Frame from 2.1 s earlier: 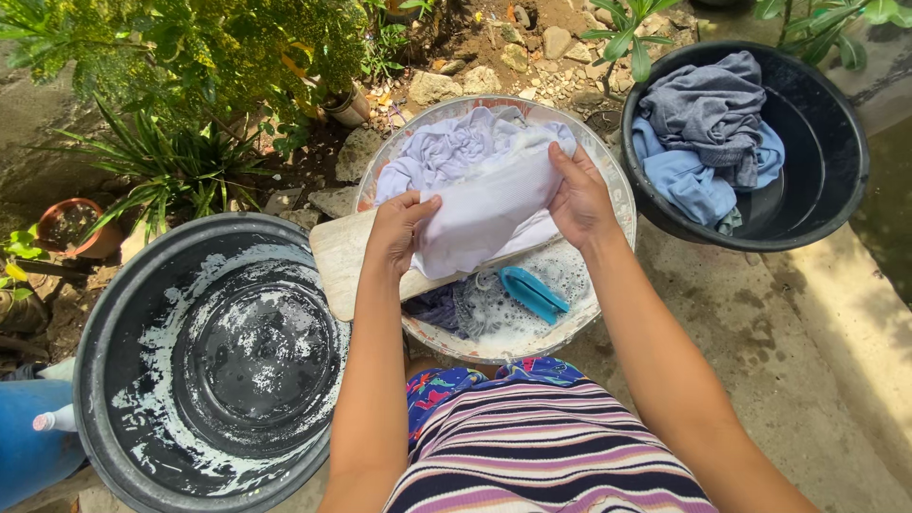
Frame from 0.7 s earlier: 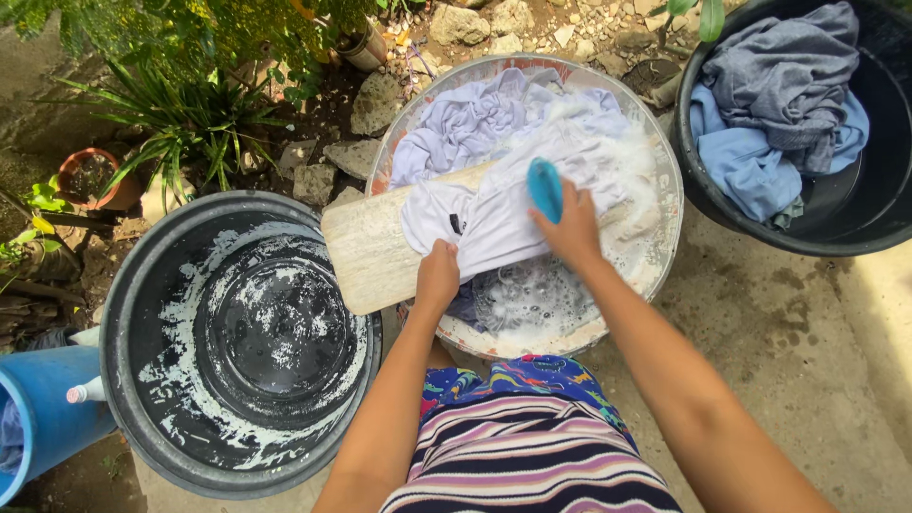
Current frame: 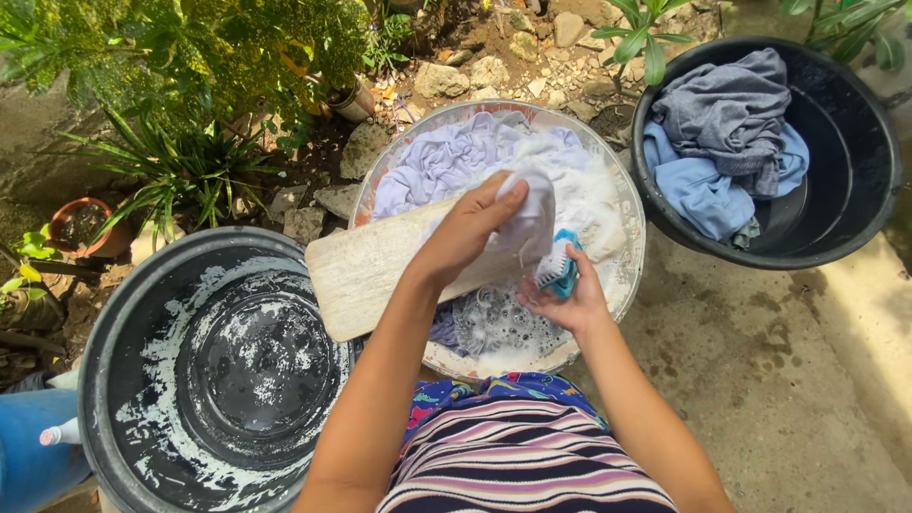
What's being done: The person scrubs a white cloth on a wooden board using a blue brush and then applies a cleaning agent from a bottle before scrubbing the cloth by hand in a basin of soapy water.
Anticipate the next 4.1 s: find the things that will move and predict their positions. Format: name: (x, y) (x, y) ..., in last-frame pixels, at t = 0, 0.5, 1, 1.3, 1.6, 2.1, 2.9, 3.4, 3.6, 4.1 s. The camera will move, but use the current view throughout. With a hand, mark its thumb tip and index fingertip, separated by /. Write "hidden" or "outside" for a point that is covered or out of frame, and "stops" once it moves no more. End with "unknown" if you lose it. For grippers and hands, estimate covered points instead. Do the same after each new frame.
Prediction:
white cloth: (527, 221) (436, 203) (470, 257) (461, 256) (459, 261) (458, 264) (456, 266) (448, 259) (461, 254) (479, 260)
blue scrub brush: (560, 265) (574, 188) (527, 316) (512, 315) (476, 304) (447, 230) (416, 213) (484, 208) (474, 258) (538, 261)
left hand: (519, 188)/(539, 194) (334, 149)/(351, 117) (367, 296)/(379, 293) (358, 297)/(371, 291) (357, 305)/(372, 303) (363, 300)/(375, 310) (366, 310)/(375, 325) (359, 301)/(359, 308) (374, 250)/(354, 242) (387, 224)/(381, 220)
right hand: (571, 243)/(540, 257) (589, 172)/(567, 166) (547, 340)/(532, 299) (528, 332)/(517, 297) (480, 338)/(479, 290) (440, 256)/(463, 223) (407, 242)/(426, 211) (473, 229)/(503, 223) (447, 268)/(481, 265) (509, 272)/(517, 272)

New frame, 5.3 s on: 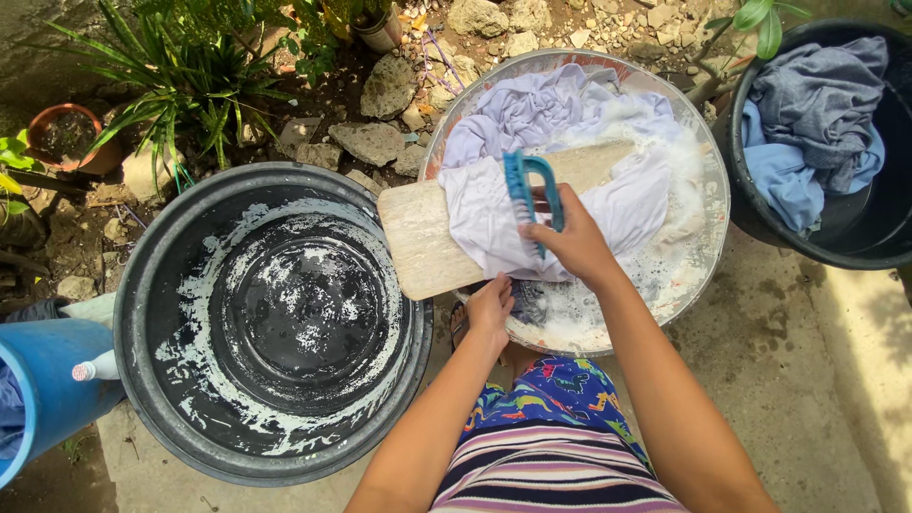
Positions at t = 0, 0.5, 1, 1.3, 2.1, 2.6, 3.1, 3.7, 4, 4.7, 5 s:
blue scrub brush: (533, 200) (589, 212) (594, 296) (583, 292) (466, 196) (475, 177) (465, 192) (462, 258) (465, 146) (477, 219) (475, 254)
left hand: (501, 274)/(507, 275) (513, 268)/(514, 276) (493, 279)/(492, 282) (463, 278)/(490, 258) (447, 276)/(448, 271) (456, 284)/(471, 288) (456, 286)/(464, 282) (456, 286)/(463, 280) (452, 288)/(454, 283) (461, 295)/(463, 289) (457, 298)/(461, 291)
right hand: (520, 231)/(535, 199) (568, 230)/(591, 205) (617, 306)/(591, 277) (606, 307)/(582, 277) (478, 222)/(466, 173) (476, 205)/(479, 157) (472, 219)/(470, 176) (474, 273)/(458, 229) (465, 190)/(468, 147) (488, 244)/(479, 199) (487, 280)/(477, 232)

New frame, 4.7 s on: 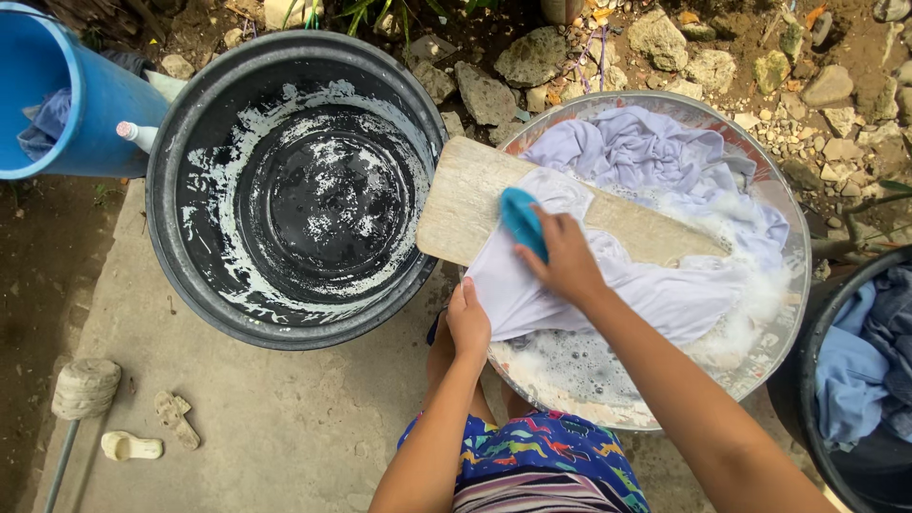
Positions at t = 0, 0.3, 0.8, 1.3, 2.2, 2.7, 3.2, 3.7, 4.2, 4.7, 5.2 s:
white cloth: (598, 278) (593, 283) (577, 279) (582, 280) (574, 283) (568, 285) (612, 295) (692, 251) (665, 298) (650, 316) (614, 316)
blue scrub brush: (523, 222) (499, 249) (677, 280) (627, 352) (580, 263) (616, 268) (691, 298) (690, 294) (734, 297) stops
left hand: (467, 280)/(474, 277) (462, 280)/(471, 278) (491, 265)/(488, 290) (485, 241)/(496, 247) (466, 240)/(466, 257) (466, 236)/(463, 256) (554, 232)/(583, 218) (746, 234)/(775, 221) (545, 113)/(675, 164) (655, 281)/(659, 297) (590, 346)/(584, 328)
right hand: (519, 250)/(537, 205) (496, 280)/(515, 232) (644, 287)/(706, 289) (614, 340)/(634, 347) (548, 266)/(596, 255) (585, 267)/(637, 265) (678, 314)/(749, 315) (652, 321)/(674, 299) (784, 377)/(754, 339) (700, 285)/(687, 308) (634, 368)/(650, 358)

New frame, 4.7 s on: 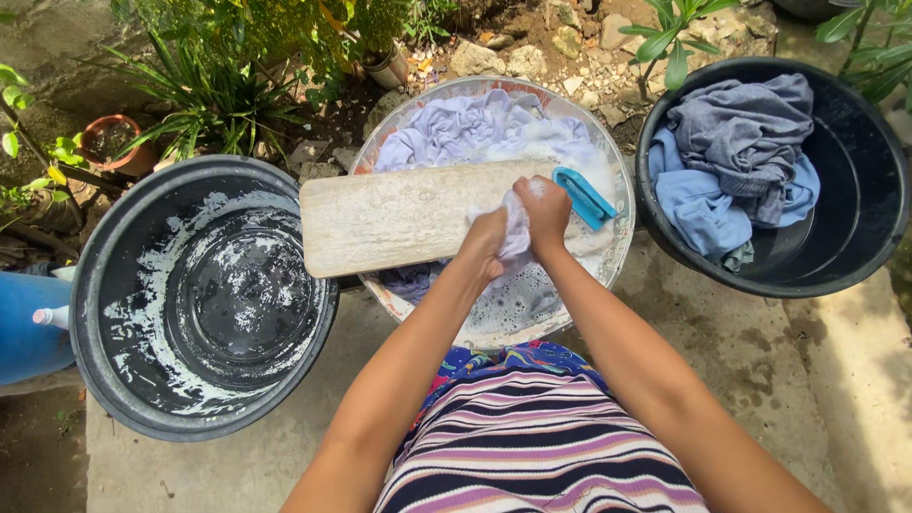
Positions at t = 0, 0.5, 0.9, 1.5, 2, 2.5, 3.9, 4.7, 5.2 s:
white cloth: (513, 228) (517, 253) (514, 257) (535, 256) (536, 197) (524, 229) (521, 232) (497, 235) (522, 260)
left hand: (508, 204)/(519, 214) (515, 288)/(509, 278) (497, 301)/(498, 287) (512, 273)/(525, 268) (485, 139)/(550, 148) (536, 207)/(550, 214) (525, 205)/(538, 207) (433, 149)/(451, 160) (522, 214)/(532, 220)
right hand: (519, 183)/(523, 204) (547, 282)/(557, 269) (543, 286)/(545, 273) (576, 232)/(584, 214) (552, 256)/(549, 237) (552, 178)/(551, 184) (527, 206)/(536, 219) (573, 225)/(555, 218) (514, 186)/(519, 203)

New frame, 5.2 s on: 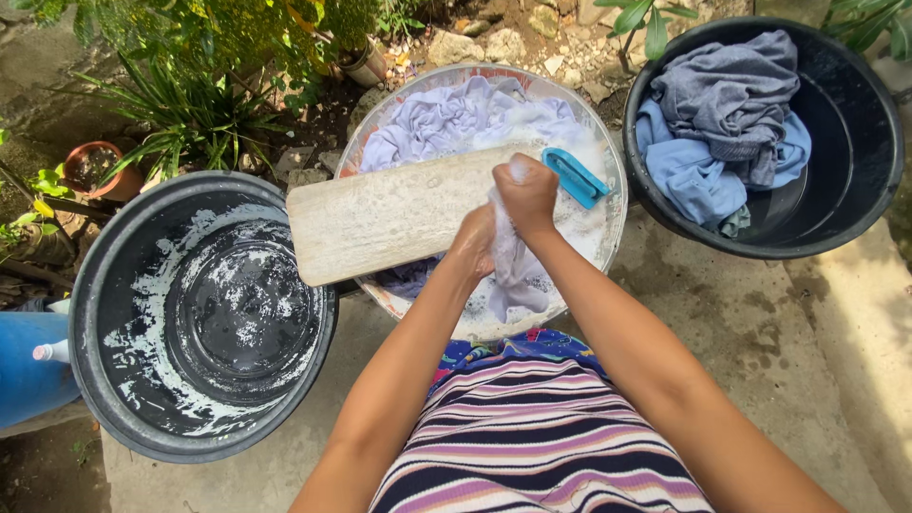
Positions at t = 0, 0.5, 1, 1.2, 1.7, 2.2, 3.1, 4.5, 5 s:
white cloth: (510, 245) (503, 236) (484, 224) (484, 219) (478, 237) (490, 251) (483, 254) (484, 238) (518, 255)
left hand: (507, 200)/(518, 205) (504, 228)/(498, 211) (411, 164)/(441, 176) (462, 190)/(480, 199) (479, 211)/(495, 216) (482, 213)/(490, 214) (481, 212)/(486, 214) (470, 202)/(490, 210) (506, 252)/(493, 255)
right hand: (493, 172)/(500, 189) (521, 157)/(511, 163) (541, 199)/(525, 194) (492, 174)/(485, 194) (457, 207)/(469, 216) (467, 190)/(472, 200) (468, 209)/(477, 217) (466, 193)/(476, 214) (527, 221)/(542, 215)

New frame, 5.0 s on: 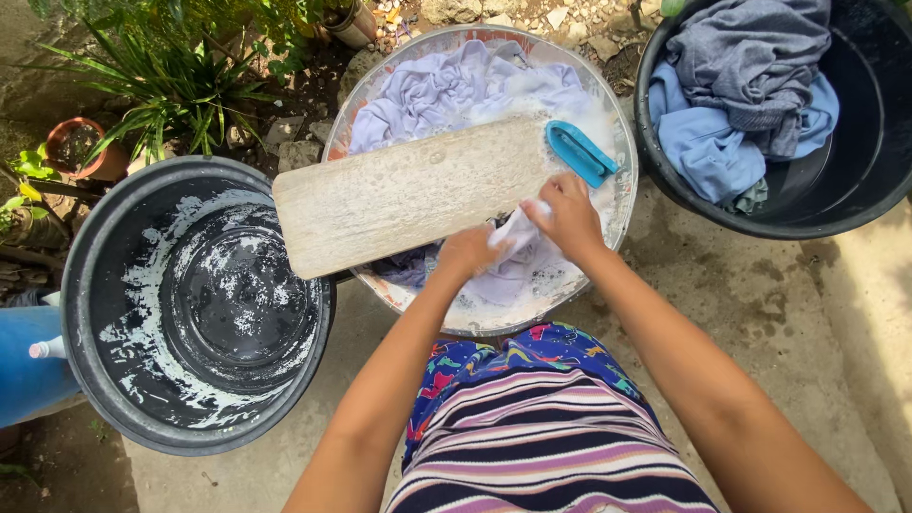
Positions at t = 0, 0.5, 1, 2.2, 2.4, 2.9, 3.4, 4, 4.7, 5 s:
white cloth: (516, 242) (517, 262) (510, 251) (499, 230) (496, 238) (506, 222) (480, 246) (507, 198) (539, 149) (515, 216)
left hand: (502, 238)/(489, 242) (492, 288)/(491, 275) (496, 207)/(500, 202) (487, 178)/(514, 193) (464, 167)/(493, 176) (455, 170)/(476, 181) (495, 197)/(508, 199) (461, 159)/(474, 172) (407, 78)/(427, 83) (515, 274)/(484, 239)
right hand: (524, 208)/(540, 201) (546, 277)/(547, 279) (539, 268)/(535, 246) (501, 156)/(511, 168) (518, 182)/(497, 176) (574, 165)/(551, 171) (468, 237)/(478, 241) (612, 68)/(601, 97) (700, 40)/(697, 50) (539, 237)/(561, 221)

